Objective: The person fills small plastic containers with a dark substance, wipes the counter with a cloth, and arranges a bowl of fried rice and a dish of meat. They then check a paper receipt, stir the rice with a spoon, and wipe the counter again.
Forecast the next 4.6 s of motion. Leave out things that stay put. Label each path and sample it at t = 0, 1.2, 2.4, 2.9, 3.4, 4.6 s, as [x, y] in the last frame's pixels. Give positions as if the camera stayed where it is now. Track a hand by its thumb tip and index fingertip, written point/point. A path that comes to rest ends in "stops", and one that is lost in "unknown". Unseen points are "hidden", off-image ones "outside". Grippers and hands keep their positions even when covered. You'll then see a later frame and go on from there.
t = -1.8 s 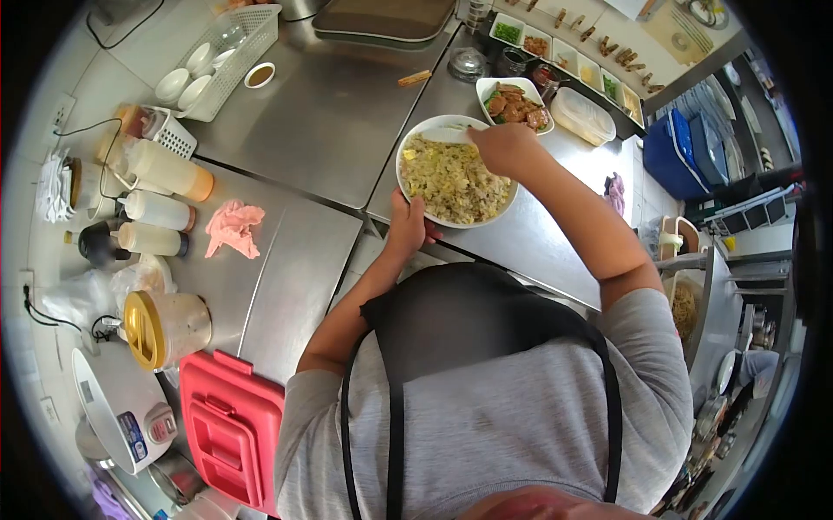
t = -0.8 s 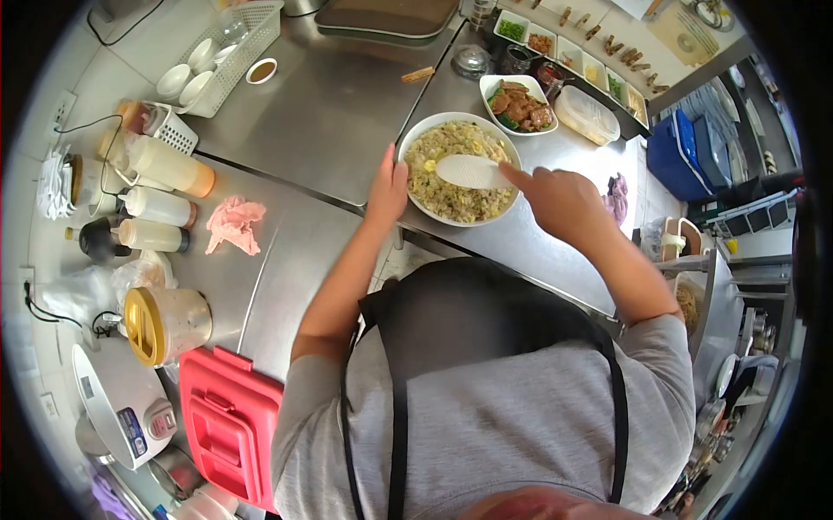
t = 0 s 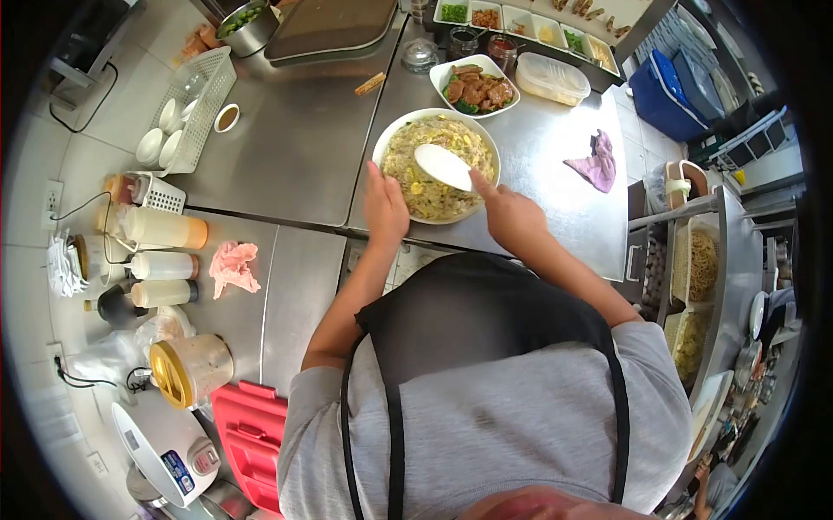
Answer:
white rice paddle: [446, 168] [467, 154] [463, 210] [500, 148] [200, 159] [217, 510]
left hand: [391, 179]/[372, 163] [395, 170]/[373, 151] [391, 170]/[372, 152] [387, 171]/[361, 155] [300, 269]/[286, 247] [212, 509]/outside
right hand: [499, 205]/[477, 171] [513, 197]/[496, 163] [514, 229]/[494, 203] [519, 185]/[513, 164] [352, 216]/[333, 152] [157, 283]/[135, 247]

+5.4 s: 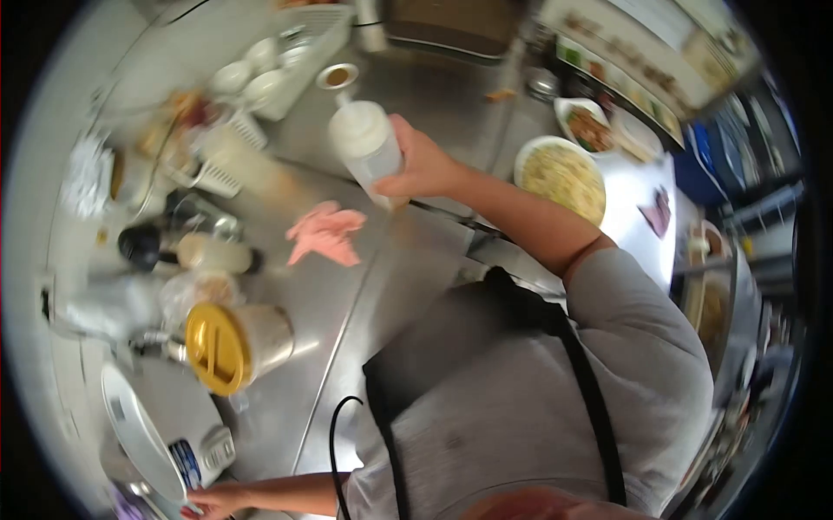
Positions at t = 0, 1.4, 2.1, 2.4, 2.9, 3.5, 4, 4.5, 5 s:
round white bowl of fried rice: [562, 181] [562, 181] [562, 181] [562, 181] [562, 181] [562, 181] [559, 183] [546, 176] [514, 160]
translucent white squeeze bottle: [368, 149] [622, 100] [242, 210] [220, 207] stops
pink cloth: [325, 233] [337, 232] [314, 284] [312, 285] [290, 249] [297, 243] stops
purple cloth: [656, 212] [656, 212] [656, 212] [656, 212] [656, 212] [643, 207] [597, 205] [695, 240] [588, 188]
left hand: [184, 492]/[179, 507] [348, 235]/[321, 219] [331, 284]/[315, 270] [330, 281]/[313, 267] [300, 240]/[292, 239] [336, 197]/[317, 184] [485, 170]/[474, 168] [469, 158]/[464, 157] [435, 140]/[429, 141]
right hand: [379, 183]/[373, 125] [626, 119]/[630, 90] [253, 230]/[240, 179] [227, 224]/[218, 180] [361, 206]/[351, 195] [653, 194]/[656, 193] [584, 212]/[576, 203] [696, 236]/[693, 236] [585, 199]/[584, 197]

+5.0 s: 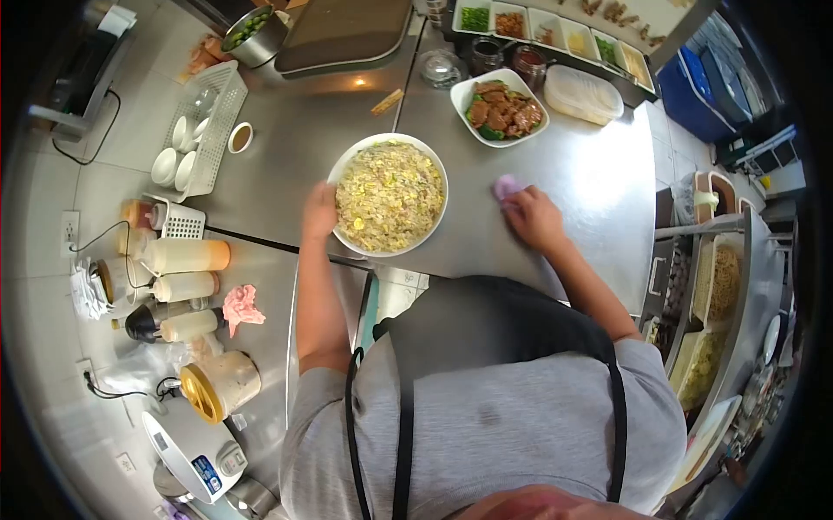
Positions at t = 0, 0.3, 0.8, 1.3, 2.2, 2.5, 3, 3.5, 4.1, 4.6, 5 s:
round white bowl of fried rice: [388, 195] [353, 195] [351, 188] [357, 188] [319, 196] [323, 191] [321, 187] [326, 183] [331, 193] stops
purple cloth: [509, 190] [487, 208] [487, 208] [487, 208] [438, 170] [402, 104] [412, 79] [420, 60] [425, 101] [498, 151] [684, 214]
wooden clothespin: [387, 101] [387, 101] [405, 48] outside hidden hidden hidden hidden hidden hidden hidden
left hand: [321, 187]/[323, 184] [307, 187]/[310, 183] [305, 178]/[312, 178] [307, 181]/[312, 182] [278, 191]/[287, 195] [282, 190]/[291, 195] [281, 191]/[290, 196] [280, 189]/[288, 198] [282, 189]/[291, 192] [282, 186]/[289, 189] [280, 187]/[285, 186]
right hand: [503, 207]/[505, 203] [415, 132]/[411, 128] [423, 51]/[424, 48] outside [439, 152]/[437, 148] [393, 86]/[396, 78] [416, 34]/[427, 28] [395, 88]/[404, 76] [414, 99]/[415, 96] [495, 171]/[492, 161] [668, 220]/[668, 208]

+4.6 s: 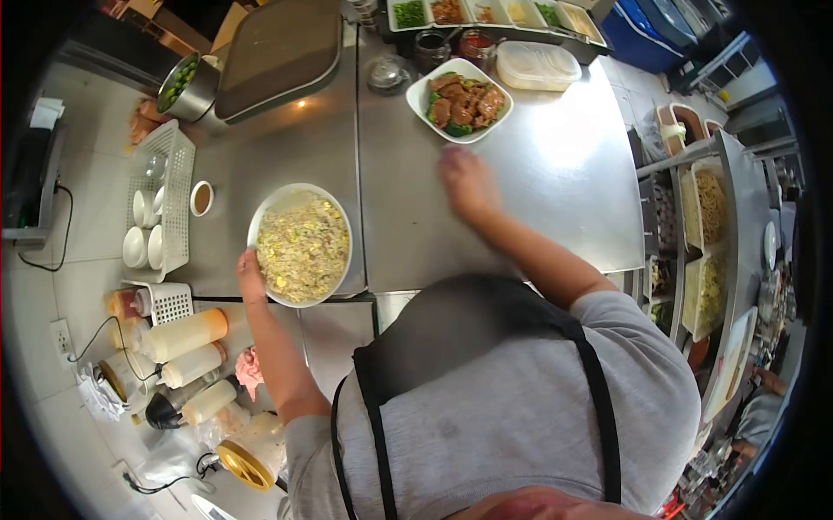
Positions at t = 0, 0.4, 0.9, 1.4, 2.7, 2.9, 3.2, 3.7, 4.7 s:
round white bowl of fried rice: [301, 246] [294, 245] [300, 235] [301, 234] [272, 180] [264, 175] stops
square white dish of meat and broccoli: [459, 101] [459, 101] [459, 101] [459, 101] [459, 101] [459, 101] [459, 101] [459, 101] [460, 129]
purple cloth: [453, 155] [656, 164] [437, 194] [654, 204] [485, 167] [622, 160] [623, 157] [403, 220] [574, 170]
left hand: [249, 248]/[257, 247] [248, 248]/[252, 245] [250, 255]/[253, 251] [249, 253]/[256, 248] [231, 210]/[239, 207] [231, 211]/[236, 208] [286, 223]/[272, 220] [441, 327]/[447, 306] [432, 164]/[435, 176]
right hand: [455, 177]/[450, 167] [643, 175]/[640, 163] [442, 222]/[432, 217] [649, 201]/[656, 194] [496, 187]/[487, 174] [622, 172]/[619, 166] [622, 167]/[620, 160] [421, 251]/[407, 247] [582, 146]/[578, 140]

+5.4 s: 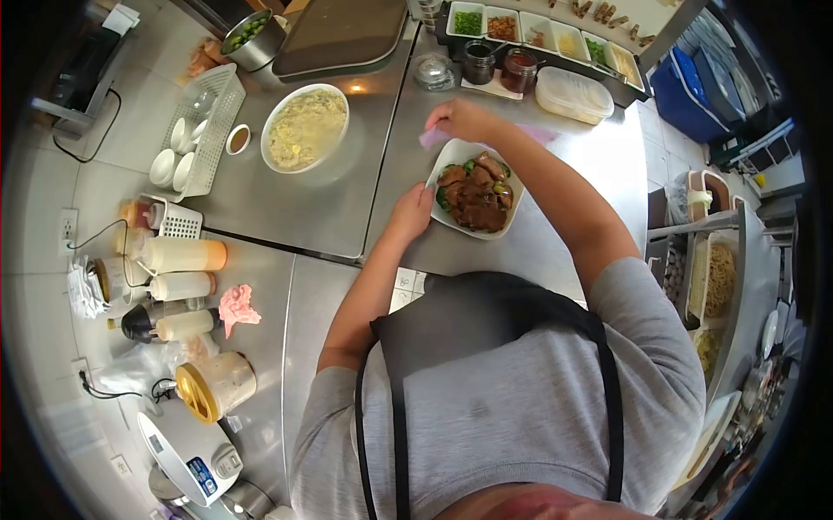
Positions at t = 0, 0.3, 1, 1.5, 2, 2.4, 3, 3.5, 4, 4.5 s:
purple cloth: [437, 135] [519, 132] [521, 134] [523, 133] [501, 143] [529, 132] [523, 129] [533, 131] [519, 143] [524, 138]
left hand: [429, 190]/[430, 196] [429, 188]/[431, 193] [430, 186]/[429, 193] [428, 188]/[429, 194] [431, 195]/[430, 209] [448, 150]/[441, 156] [439, 162]/[432, 167] [441, 164]/[436, 171] stops
right hand: [440, 127]/[430, 126] [439, 160]/[435, 158] [461, 148]/[455, 144] [454, 144]/[453, 142] [486, 137]/[485, 130] [463, 152]/[466, 147] [505, 152]/[511, 149] [498, 157]/[494, 158] [519, 160]/[513, 160] [525, 173]/[521, 176]

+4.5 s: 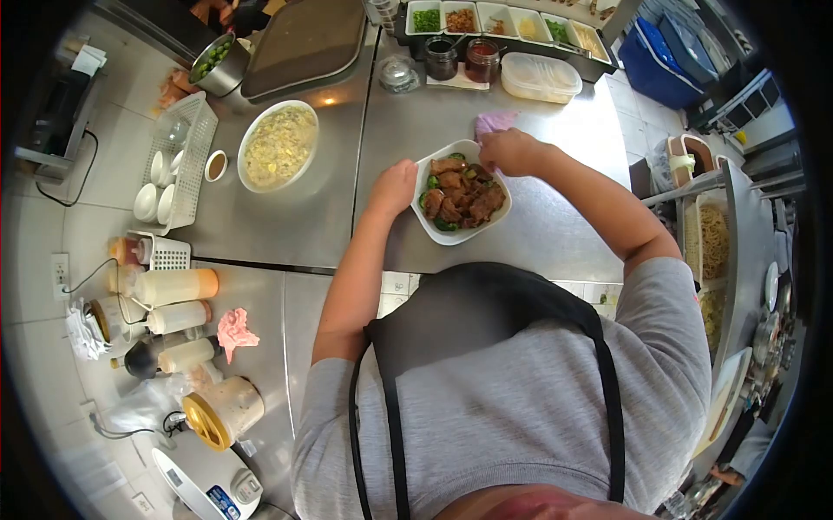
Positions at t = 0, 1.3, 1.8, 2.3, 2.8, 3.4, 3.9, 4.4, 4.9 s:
square white dish of meat and broccoli: [461, 192] [454, 201] [446, 193] [446, 194] [448, 192] [447, 183] [446, 179] [442, 179] [449, 182]
purple cloth: [493, 126] [468, 148] [511, 195] [505, 196] [506, 205] [511, 220] [523, 216] [501, 204] [509, 175]
left hand: [414, 164]/[411, 173] [404, 175]/[400, 186] [394, 190]/[394, 200] [397, 202]/[403, 209] [412, 219]/[412, 202] [420, 220]/[411, 197] [418, 217]/[408, 192] [419, 224]/[405, 199] [403, 221]/[393, 188]
right hand: [499, 161]/[495, 165] [456, 142]/[458, 139] [505, 171]/[504, 174] [494, 174]/[497, 171] [496, 169]/[488, 164] [502, 195]/[496, 190] [528, 206]/[516, 194] [512, 185]/[507, 170] [451, 185]/[428, 180]

